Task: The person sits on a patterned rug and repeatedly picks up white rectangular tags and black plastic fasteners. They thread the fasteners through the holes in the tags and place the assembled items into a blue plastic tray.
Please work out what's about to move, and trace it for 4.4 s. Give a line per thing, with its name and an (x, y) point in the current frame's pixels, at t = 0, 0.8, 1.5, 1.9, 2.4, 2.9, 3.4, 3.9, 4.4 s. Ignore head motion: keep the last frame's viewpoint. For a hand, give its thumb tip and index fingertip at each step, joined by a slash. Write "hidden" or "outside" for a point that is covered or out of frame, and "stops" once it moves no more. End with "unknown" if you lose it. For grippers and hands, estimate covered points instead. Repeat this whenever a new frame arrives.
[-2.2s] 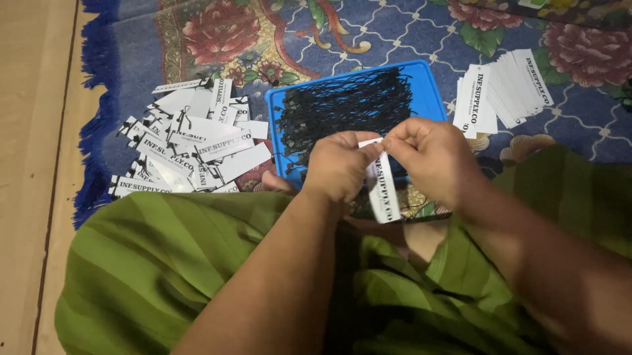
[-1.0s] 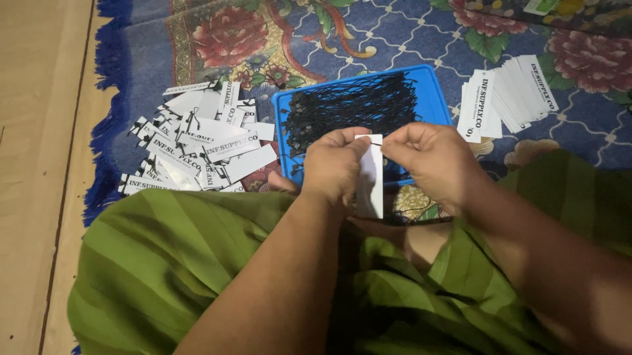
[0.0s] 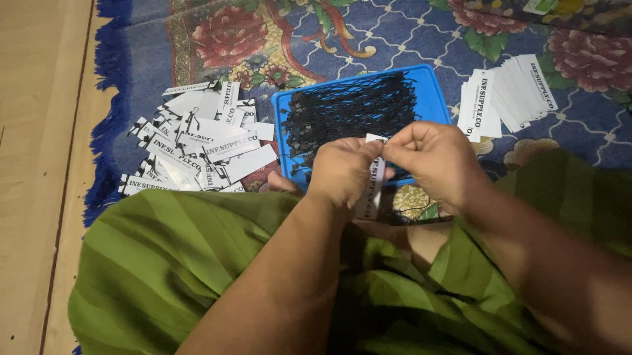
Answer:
white printed tag: (372, 177) (371, 183) (370, 190) (370, 180) (372, 165) (378, 176) (384, 187) (381, 188) (391, 171)
left hand: (379, 143)/(383, 152) (374, 139)/(385, 154) (372, 132)/(390, 151) (373, 138)/(381, 146) (380, 153)/(384, 154) (378, 160)/(375, 169) (372, 147)/(380, 152) (371, 154)/(377, 150) (379, 149)/(384, 154)
right hand: (379, 153)/(381, 149) (383, 155)/(378, 153) (381, 149)/(383, 146) (386, 152)/(389, 154) (394, 144)/(394, 148) (386, 149)/(385, 152) (385, 146)/(380, 134) (386, 160)/(382, 150) (400, 147)/(396, 142)

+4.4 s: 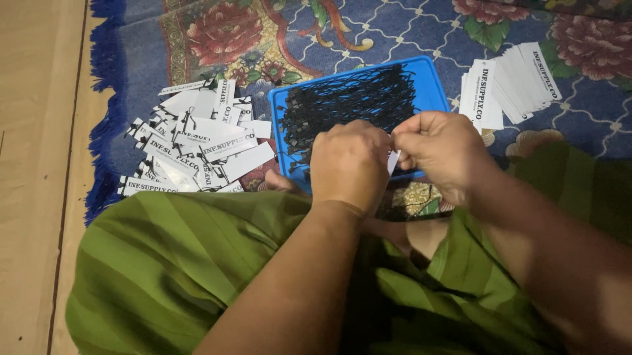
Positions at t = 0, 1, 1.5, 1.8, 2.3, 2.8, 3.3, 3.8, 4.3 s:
white printed tag: (389, 168) (296, 120) (218, 142) stops
white printed tag: (480, 96) (480, 96) (465, 89) (466, 99) (414, 81) (325, 131) (354, 137) (354, 140) (369, 149)
black plastic string fastener: (391, 138) (284, 92) (187, 143) stops
left hand: (378, 145)/(382, 150) (295, 150)/(294, 132) (277, 129)/(272, 133) (311, 130)/(315, 132) (359, 118)/(339, 121) (341, 137)/(350, 150) (373, 147)/(375, 140) (374, 153)/(384, 159) (400, 166)/(394, 162)
right hand: (399, 143)/(395, 138) (455, 132)/(456, 120) (458, 130)/(473, 122) (492, 125)/(493, 119) (443, 121)/(450, 111) (429, 151)/(438, 129) (425, 152)/(421, 150) (427, 111)/(434, 109) (405, 159)/(391, 152)

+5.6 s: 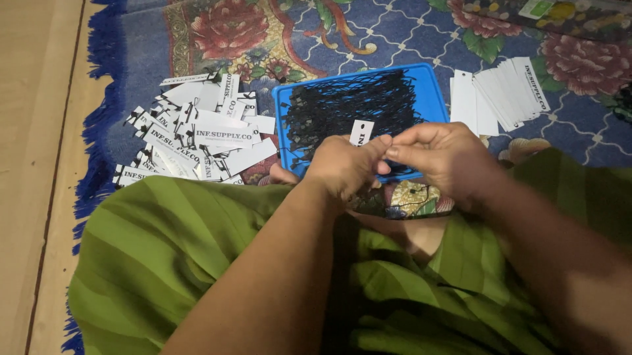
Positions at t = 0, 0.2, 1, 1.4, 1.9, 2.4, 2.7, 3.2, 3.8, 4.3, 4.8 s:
white printed tag: (359, 138) (358, 143) (398, 174) (376, 179) (371, 178) (383, 189) (360, 150) (382, 176) (379, 172) (375, 174) (373, 162)
black plastic string fastener: (387, 158) (388, 150) (393, 137) (387, 142) (383, 145) (403, 134) (359, 114) (374, 123) (393, 134) (385, 140) (385, 134)
left hand: (383, 135)/(378, 157) (360, 130)/(366, 140) (381, 141)/(393, 154) (377, 135)/(385, 145) (382, 147)/(377, 155) (407, 146)/(391, 144) (369, 116)/(370, 120) (389, 133)/(394, 145) (383, 135)/(372, 137) (376, 139)/(379, 138) (366, 129)/(373, 127)
right hand: (394, 154)/(389, 148) (394, 148)/(389, 143) (403, 145)/(397, 143) (396, 146)/(391, 144) (390, 153)/(386, 145) (400, 138)/(398, 147) (419, 169)/(429, 171) (402, 124)/(381, 125) (396, 139)/(396, 142) (396, 144)/(395, 144) (389, 145)/(389, 145)

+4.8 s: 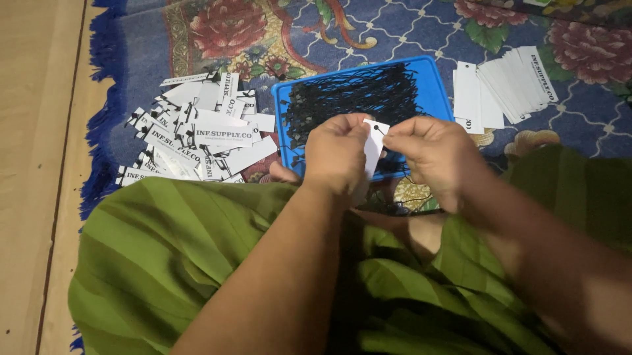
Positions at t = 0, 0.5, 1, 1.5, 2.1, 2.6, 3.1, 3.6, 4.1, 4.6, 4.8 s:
white printed tag: (369, 158) (369, 168) (378, 159) (373, 162) (376, 177) (376, 166) (380, 175) (379, 172) (364, 173) (365, 181) (365, 179)
black plastic string fastener: (380, 129) (382, 133) (384, 132) (386, 131) (383, 131) (380, 130) (382, 138) (381, 136) (375, 138) (378, 148) (378, 146)
left hand: (361, 125)/(369, 122) (374, 130)/(381, 140) (390, 123)/(385, 136) (374, 128)/(381, 133) (381, 129)/(385, 135) (370, 133)/(370, 134) (376, 129)/(380, 138) (377, 126)/(374, 137) (358, 124)/(369, 132) (368, 136)/(375, 145) (371, 133)/(374, 142)
right hand: (384, 140)/(385, 140) (387, 140)/(386, 138) (388, 134)/(389, 137) (390, 139)/(391, 140) (380, 143)/(377, 142) (393, 139)/(391, 138) (384, 143)/(380, 141) (384, 141)/(383, 144) (393, 144)/(392, 142) (382, 160)/(381, 155) (390, 157)/(387, 156)

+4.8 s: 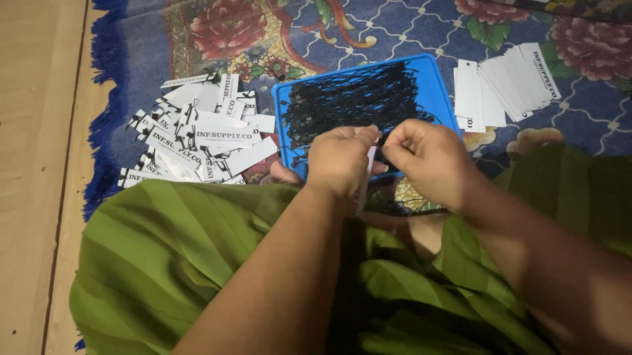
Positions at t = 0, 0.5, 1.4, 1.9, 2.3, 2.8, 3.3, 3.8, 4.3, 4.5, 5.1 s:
white printed tag: (366, 177) (366, 178) (369, 176) (371, 175) (377, 178) (382, 148) (387, 130) (219, 132) (219, 143) stops
black plastic string fastener: (379, 144) (380, 137) (382, 136) (384, 136) (376, 137) (386, 127) (404, 114) (191, 145) (194, 157) stops
black plastic string fastener: hidden hidden hidden hidden hidden hidden hidden hidden (393, 163) (392, 164) (380, 145)
left hand: (372, 131)/(375, 140) (373, 131)/(377, 139) (375, 153)/(378, 153) (373, 125)/(373, 133) (366, 125)/(371, 133) (375, 134)/(380, 130) (371, 150)/(367, 125) (262, 125)/(251, 123) (383, 171)/(381, 161) (383, 174)/(383, 162) (368, 151)/(373, 151)
right hand: (391, 155)/(388, 154) (388, 148)/(384, 143) (390, 151)/(388, 157) (386, 144)/(383, 132) (386, 140)/(380, 137) (398, 137)/(394, 139) (412, 116)/(417, 120) (404, 170)/(400, 157) (408, 160)/(406, 169) (409, 158)/(405, 168) (386, 142)/(386, 139)

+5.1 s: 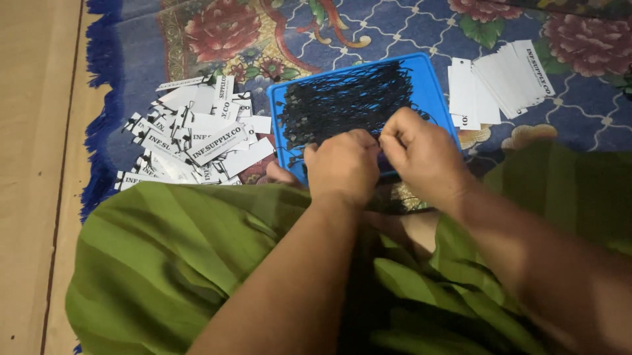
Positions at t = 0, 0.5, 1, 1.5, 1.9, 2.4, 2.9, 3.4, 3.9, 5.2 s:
white printed tag: (462, 91) (462, 91) (462, 91) (462, 91) (450, 87) (508, 69) (360, 152) (384, 226) (406, 227) (427, 210)
black plastic string fastener: (380, 146) (418, 115) hidden hidden hidden hidden (396, 152) (389, 156) (384, 152) (395, 142)
left hand: (368, 152)/(373, 153) (349, 145)/(356, 151) (382, 188)/(384, 180) (377, 174)/(376, 173) (376, 160)/(380, 161) (376, 145)/(378, 150) (355, 122)/(354, 128) (374, 157)/(378, 156) (379, 152)/(383, 153) (394, 139)/(384, 129)
right hand: (386, 143)/(386, 141) (431, 110)/(431, 118) (493, 85)/(484, 97) (487, 157)/(499, 149) (478, 123)/(495, 140) (502, 110)/(502, 121) (403, 155)/(395, 151) (401, 160)/(399, 155) (395, 164)/(393, 165) (407, 140)/(400, 147)

